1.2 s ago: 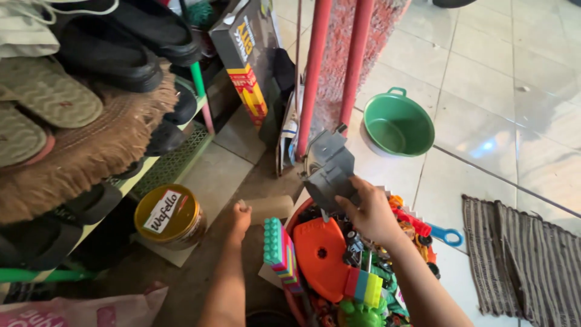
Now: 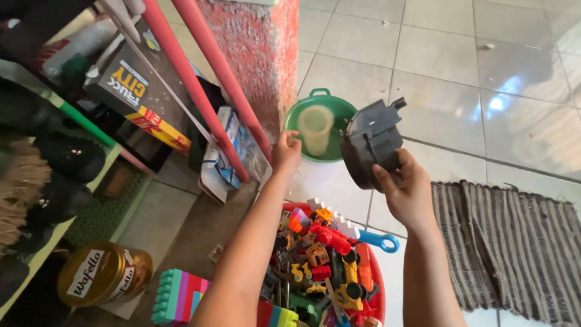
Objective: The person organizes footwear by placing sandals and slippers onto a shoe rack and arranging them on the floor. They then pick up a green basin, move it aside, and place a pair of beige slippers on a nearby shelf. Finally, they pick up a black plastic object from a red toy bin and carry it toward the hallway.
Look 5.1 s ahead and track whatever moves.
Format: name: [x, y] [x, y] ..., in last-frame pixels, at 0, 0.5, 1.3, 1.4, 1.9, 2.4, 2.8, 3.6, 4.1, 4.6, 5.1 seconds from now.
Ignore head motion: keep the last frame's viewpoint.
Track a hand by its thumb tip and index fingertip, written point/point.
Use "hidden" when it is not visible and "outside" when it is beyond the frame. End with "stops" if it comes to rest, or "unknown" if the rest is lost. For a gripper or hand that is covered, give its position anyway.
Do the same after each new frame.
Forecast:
black plastic housing: [372, 144] [338, 152] [321, 155] [323, 155] [320, 162] [328, 160] [311, 148] outside hidden hidden outside
beige plastic cup: [315, 129] [329, 140] [329, 140] [329, 140] [329, 140] [329, 140] [329, 140] [329, 140] [329, 140] [329, 140] hidden
red bin full of toys: [313, 272] [313, 272] [313, 272] [313, 272] [302, 284] [285, 248] [280, 248] [294, 224] [294, 224] hidden hidden
left hand: [297, 143]/[294, 136] [202, 175]/[201, 173] [187, 240]/[190, 236] [208, 289]/[213, 286] [230, 275]/[234, 271] [210, 223]/[213, 219] [195, 224]/[194, 220] [332, 130]/[329, 126] outside outside outside
right hand: [377, 168]/[381, 163] [345, 175]/[350, 166] [328, 189]/[334, 183] [330, 188]/[336, 182] [332, 196]/[337, 187] [337, 196]/[342, 187] [307, 192]/[318, 177] outside unknown

